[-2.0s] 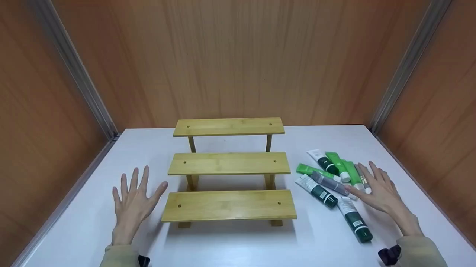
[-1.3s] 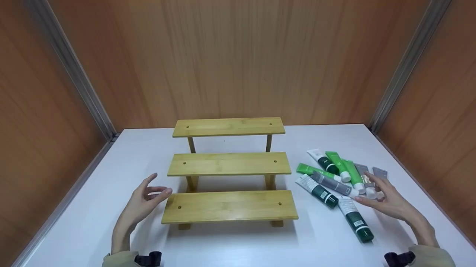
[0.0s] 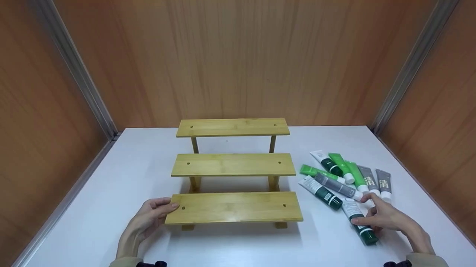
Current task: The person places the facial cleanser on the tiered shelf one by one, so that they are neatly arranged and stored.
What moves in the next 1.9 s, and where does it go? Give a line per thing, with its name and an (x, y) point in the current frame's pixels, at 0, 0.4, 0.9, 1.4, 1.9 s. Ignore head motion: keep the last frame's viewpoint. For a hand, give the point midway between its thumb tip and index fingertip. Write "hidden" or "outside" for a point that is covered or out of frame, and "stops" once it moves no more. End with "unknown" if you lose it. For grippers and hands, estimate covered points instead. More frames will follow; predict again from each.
white and dark green cleanser tube: (358, 221) (359, 222) (363, 222) (359, 208) (343, 189)
right hand: (354, 211) (354, 212) (358, 212) (355, 204) (340, 187)

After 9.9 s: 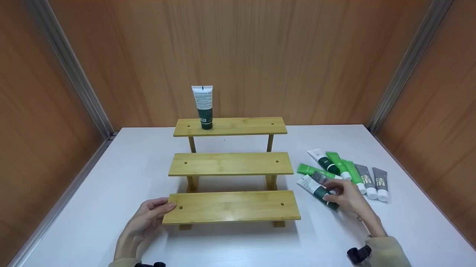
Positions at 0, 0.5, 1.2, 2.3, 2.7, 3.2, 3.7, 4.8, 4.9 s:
white and dark green cleanser tube: (318, 191) (318, 192) (317, 189) (316, 175) (315, 169) (310, 160) (301, 149) (271, 129) (269, 127)
right hand: (320, 192) (320, 195) (320, 194) (319, 182) (315, 175) (308, 167) (297, 157) (267, 137) (264, 135)

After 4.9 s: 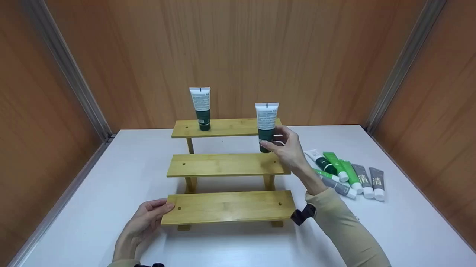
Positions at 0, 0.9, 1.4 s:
white and dark green cleanser tube: (266, 128) (249, 115) (242, 111)
right hand: (261, 135) (245, 122) (238, 117)

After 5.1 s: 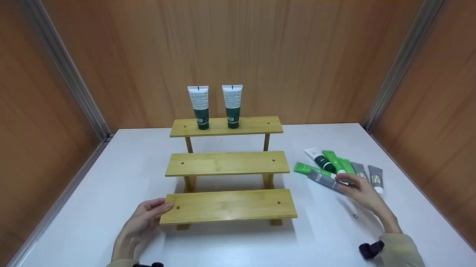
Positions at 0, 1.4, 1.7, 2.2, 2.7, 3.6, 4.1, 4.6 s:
gray cleanser tube with white cap: (331, 183) (327, 190) (327, 190) (326, 189) (323, 178) (317, 163) (314, 155) (305, 142)
right hand: (334, 181) (332, 194) (332, 195) (331, 192) (328, 186) (320, 174) (315, 162) (303, 151)

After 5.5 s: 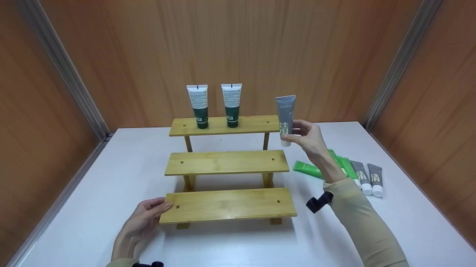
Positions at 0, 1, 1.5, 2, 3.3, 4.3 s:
gray cleanser tube with white cap: (286, 120) (269, 107) (266, 104) (263, 103) stops
right hand: (280, 130) (264, 116) (260, 114) (257, 112) (259, 111) (315, 163)

